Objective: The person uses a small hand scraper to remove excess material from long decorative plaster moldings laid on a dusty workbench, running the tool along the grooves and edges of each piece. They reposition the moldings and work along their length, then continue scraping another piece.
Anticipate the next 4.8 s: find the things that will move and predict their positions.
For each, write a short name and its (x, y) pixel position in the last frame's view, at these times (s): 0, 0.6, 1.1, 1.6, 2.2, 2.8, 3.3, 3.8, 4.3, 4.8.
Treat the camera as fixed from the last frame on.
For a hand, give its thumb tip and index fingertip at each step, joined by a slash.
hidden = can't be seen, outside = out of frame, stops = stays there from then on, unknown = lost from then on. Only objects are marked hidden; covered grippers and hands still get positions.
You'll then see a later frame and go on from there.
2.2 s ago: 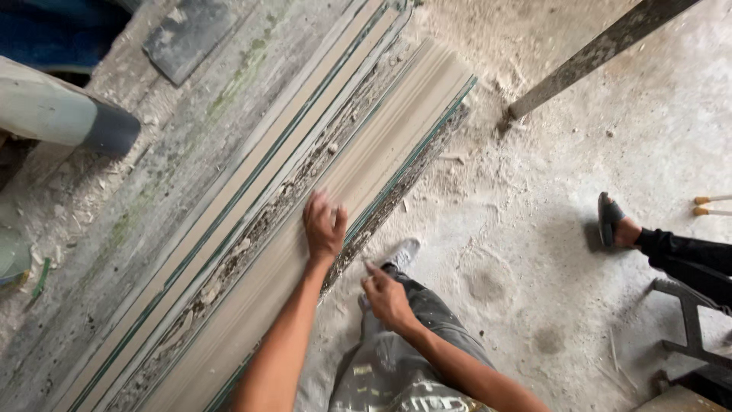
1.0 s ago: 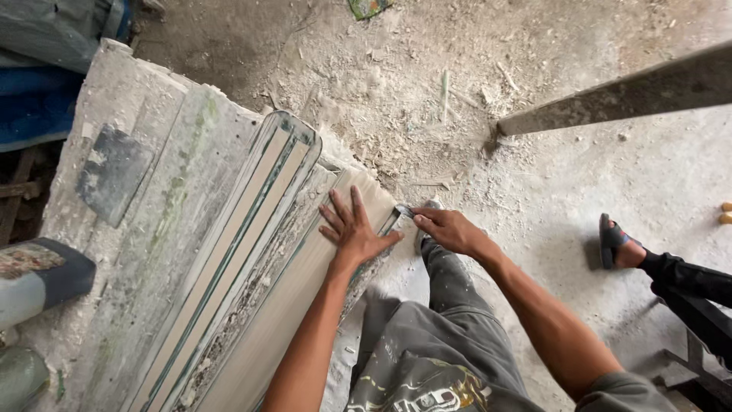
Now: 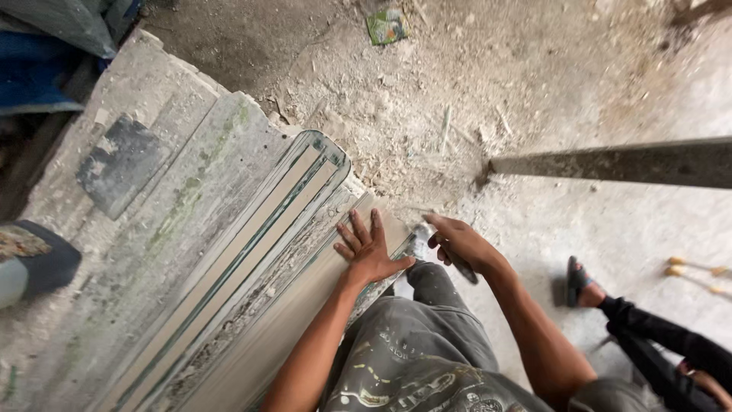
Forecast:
small metal hand scraper: (453, 254) (420, 169) (358, 132) (372, 122) (371, 125) (366, 138) (380, 164) (454, 197) (421, 235) (368, 209)
left hand: (412, 261)/(370, 210) (348, 202)/(316, 192) (351, 203)/(319, 193) (352, 202)/(321, 193) (352, 206)/(319, 194) (345, 204)/(313, 194) (344, 206)/(311, 197) (337, 213)/(305, 205) (347, 212)/(325, 201) (365, 186)/(352, 184)
right hand: (430, 224)/(426, 221) (429, 177)/(432, 151) (345, 135)/(349, 133) (358, 144)/(355, 140) (357, 154)/(356, 148) (356, 154)/(355, 150) (377, 176)/(377, 172) (436, 212)/(440, 187) (424, 253)/(419, 229) (378, 215)/(371, 210)

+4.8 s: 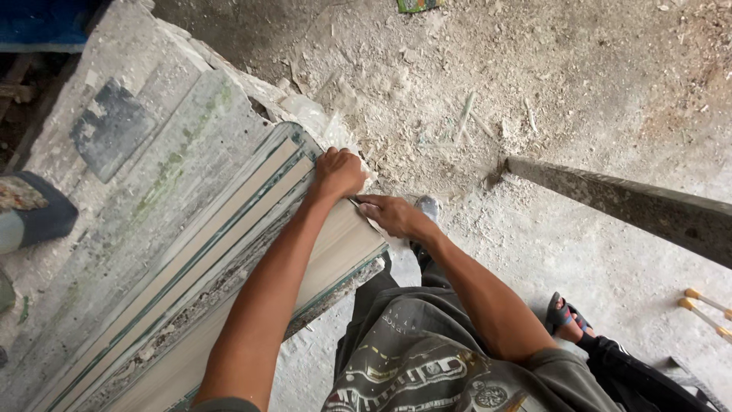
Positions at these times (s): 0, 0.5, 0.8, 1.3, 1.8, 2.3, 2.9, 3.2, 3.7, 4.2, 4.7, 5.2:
small metal hand scraper: (359, 203) (369, 188) (370, 191) (404, 207) (294, 252) (222, 287) (272, 235) (241, 273) (269, 250) (302, 227) (311, 205) (314, 195)
wide grooved plaster molding with green edge: (303, 275) (230, 329) (208, 335) (201, 348) (288, 298) stops
left hand: (363, 175)/(351, 171) (323, 218)/(303, 205) (326, 249)/(293, 234) (344, 253)/(313, 229) (278, 295)/(271, 275) (213, 312)/(217, 297) (254, 264)/(257, 250) (229, 288)/(238, 273) (254, 265)/(266, 248) (276, 246)/(292, 230) (285, 231)/(298, 216) (297, 223)/(301, 203)
right hand: (367, 212)/(364, 203) (356, 201)/(374, 189) (360, 219)/(380, 213) (377, 192)/(390, 192) (294, 265)/(301, 255) (303, 307)/(316, 295) (293, 318)/(306, 304) (312, 320)/(322, 310) (311, 312)/(323, 302) (311, 308)/(323, 299) (327, 306)/(338, 297) (328, 303)/(340, 292)

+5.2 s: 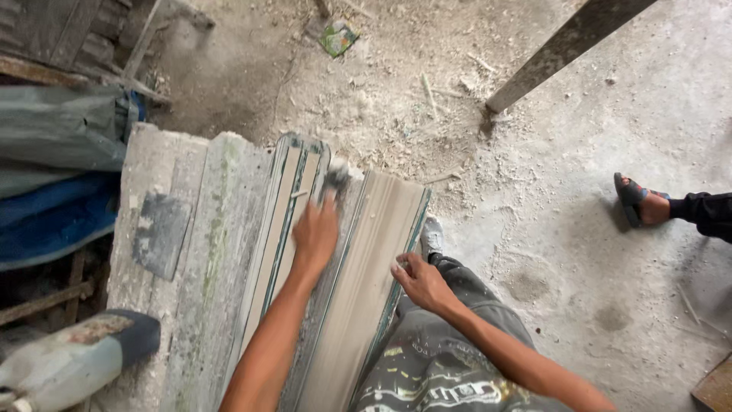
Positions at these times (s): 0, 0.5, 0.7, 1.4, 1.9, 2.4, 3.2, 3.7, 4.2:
small metal hand scraper: (333, 185) (326, 265) (348, 169) (426, 205) (455, 125) (509, 174) (447, 227) (453, 227) (406, 211)
wide grooved plaster molding with green edge: (360, 292) (360, 292) (360, 292) (360, 292) (360, 292) (366, 273) (350, 274) (363, 261) (363, 261)
left hand: (331, 216)/(326, 199) (325, 285)/(322, 266) (343, 192)/(343, 176) (396, 308)/(365, 266) (396, 307)/(368, 258) (394, 313)/(364, 263) (380, 308)/(328, 264) (389, 299)/(343, 257) (387, 302)/(340, 262)
right hand: (395, 268)/(403, 259) (417, 264)/(422, 259) (403, 262)/(408, 256) (426, 224)/(426, 211) (440, 137)/(444, 135) (490, 194)/(495, 170) (434, 233)/(439, 236) (441, 231)/(446, 225) (398, 215)/(400, 208)

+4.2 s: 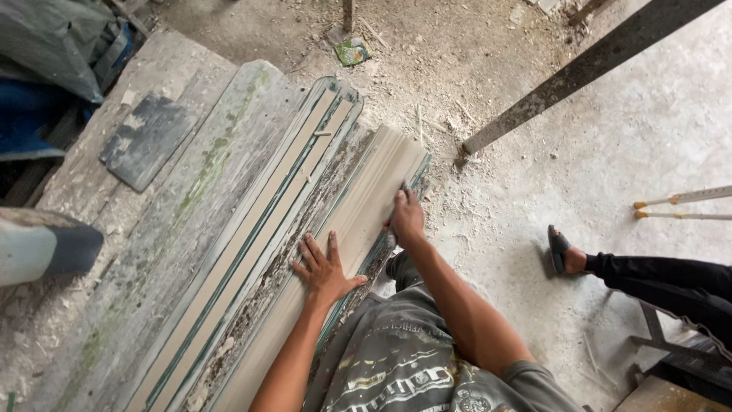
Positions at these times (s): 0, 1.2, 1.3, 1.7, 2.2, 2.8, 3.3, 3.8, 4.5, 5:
small metal hand scraper: (404, 195) (400, 210) (395, 222) (402, 208) (406, 189) (427, 174) (426, 161) (397, 120) (371, 138) (392, 42)
left hand: (365, 279)/(328, 231) (356, 293)/(322, 238) (356, 293)/(322, 238) (358, 288)/(322, 234) (363, 280)/(328, 225) (363, 262)/(324, 222) (406, 215)/(363, 178) (418, 187)/(372, 160) (371, 171)/(347, 154) (367, 143)/(335, 152)
right hand: (398, 195)/(397, 192) (414, 195)/(400, 202) (415, 200)/(402, 204) (417, 187)/(404, 192) (402, 175)/(398, 183) (419, 150)/(422, 153) (439, 147)/(433, 161) (401, 124)/(392, 120) (393, 130)/(372, 129) (375, 70)/(365, 71)

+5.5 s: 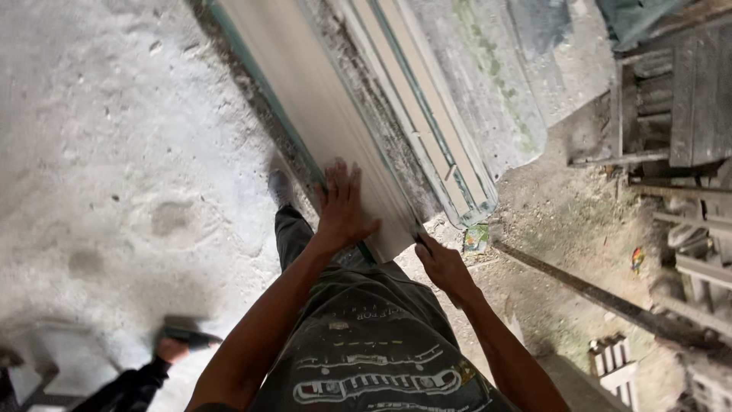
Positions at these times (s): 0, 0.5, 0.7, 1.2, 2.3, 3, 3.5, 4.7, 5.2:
small metal hand scraper: (426, 246) (435, 255) (425, 237) (435, 250) (339, 40) outside (371, 86) (316, 40) outside
left hand: (379, 221)/(355, 170) (384, 226)/(360, 163) (385, 225)/(361, 160) (387, 223)/(363, 159) (334, 108)/(278, 60) (303, 57)/outside (301, 51)/outside outside outside
right hand: (412, 238)/(415, 226) (407, 216)/(408, 204) (403, 203)/(405, 194) (408, 216)/(413, 205) (300, 4)/(311, 24) outside (333, 48)/(345, 60) (289, 0)/(310, 11) outside

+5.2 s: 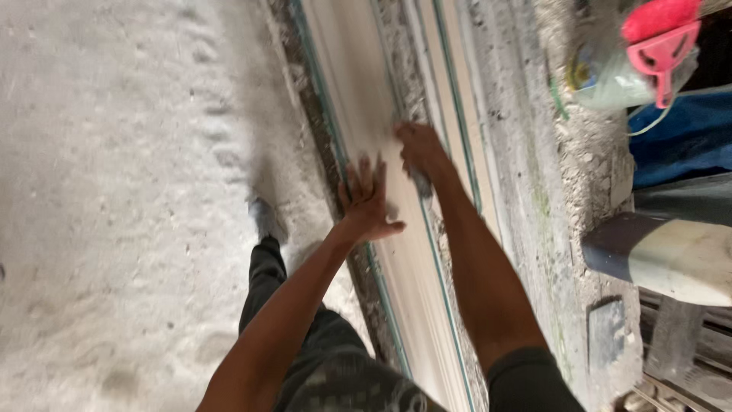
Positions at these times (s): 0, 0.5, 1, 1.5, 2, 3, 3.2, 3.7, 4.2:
small metal hand scraper: (417, 174) (441, 252) (411, 116) (419, 155) (409, 107) (383, 42) (376, 10) outside outside
left hand: (402, 225)/(379, 161) (391, 147)/(350, 77) (388, 155)/(352, 78) (391, 159)/(354, 88) (399, 170)/(359, 110) outside outside outside outside
right hand: (397, 134)/(399, 134) (419, 209)/(422, 201) (390, 70)/(392, 76) (395, 111)/(398, 112) (381, 55)/(384, 60) outside/(365, 3) outside outside outside

